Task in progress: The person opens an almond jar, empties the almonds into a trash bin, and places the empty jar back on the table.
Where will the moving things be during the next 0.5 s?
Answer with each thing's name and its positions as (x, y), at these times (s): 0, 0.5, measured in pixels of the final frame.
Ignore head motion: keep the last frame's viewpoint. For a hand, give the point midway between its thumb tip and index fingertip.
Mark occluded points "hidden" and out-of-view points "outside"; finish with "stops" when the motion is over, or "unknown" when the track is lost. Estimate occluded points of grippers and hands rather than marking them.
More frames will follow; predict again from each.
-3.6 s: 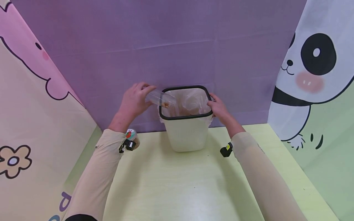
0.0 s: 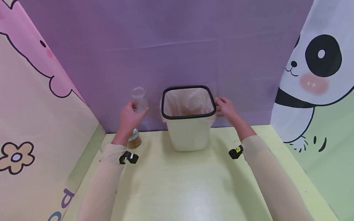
small clear plastic jar: (139, 100) (146, 109)
left hand: (139, 107) (146, 114)
right hand: (208, 99) (213, 109)

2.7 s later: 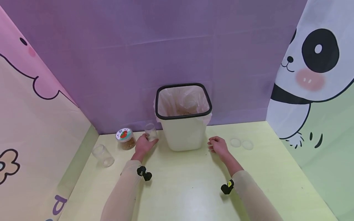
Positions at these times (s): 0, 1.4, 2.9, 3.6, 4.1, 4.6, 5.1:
wide clear almond jar: (127, 141) (127, 141) (127, 142) (130, 146) (135, 149) (147, 151) (158, 151)
white jar lid with fruit label: (124, 134) (124, 135) (125, 135) (131, 138) (137, 142) (153, 144) (168, 146)
left hand: (149, 137) (127, 143) (124, 141) (129, 143) (133, 147) (145, 150) (156, 151)
right hand: (204, 139) (184, 154) (177, 163) (187, 157) (193, 155) (196, 153) (199, 148)

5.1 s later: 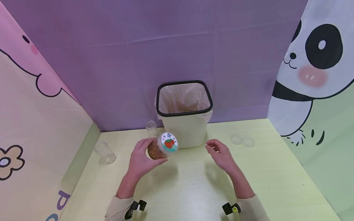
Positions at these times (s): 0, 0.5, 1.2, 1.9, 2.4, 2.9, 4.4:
wide clear almond jar: (159, 148) (172, 150) (180, 154) (182, 155) (181, 155) (180, 158) (179, 163)
white jar lid with fruit label: (169, 143) (184, 145) (193, 151) (196, 150) (194, 151) (192, 153) (192, 161)
left hand: (158, 148) (170, 150) (178, 155) (174, 155) (173, 155) (172, 157) (172, 164)
right hand: (200, 145) (191, 145) (185, 150) (187, 149) (186, 149) (184, 152) (183, 160)

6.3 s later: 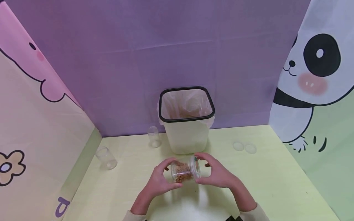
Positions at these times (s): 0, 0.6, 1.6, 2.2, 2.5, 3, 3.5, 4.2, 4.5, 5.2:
white jar lid with fruit label: (196, 168) (196, 168) (196, 168) (195, 168) (196, 169) (196, 170) (197, 171) (209, 168) (218, 164) (231, 157)
right hand: (189, 164) (192, 164) (192, 159) (189, 165) (190, 167) (193, 161) (190, 169) (200, 166) (210, 162) (225, 155)

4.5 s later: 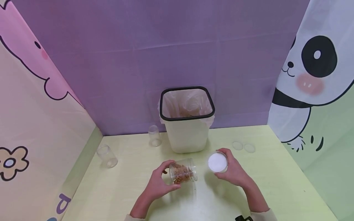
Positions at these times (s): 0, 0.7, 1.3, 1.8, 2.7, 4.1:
white jar lid with fruit label: (217, 163) (230, 156) (239, 155) (242, 156) (243, 155) hidden
right hand: (210, 161) (224, 154) (233, 154) (237, 155) (238, 155) (213, 98)

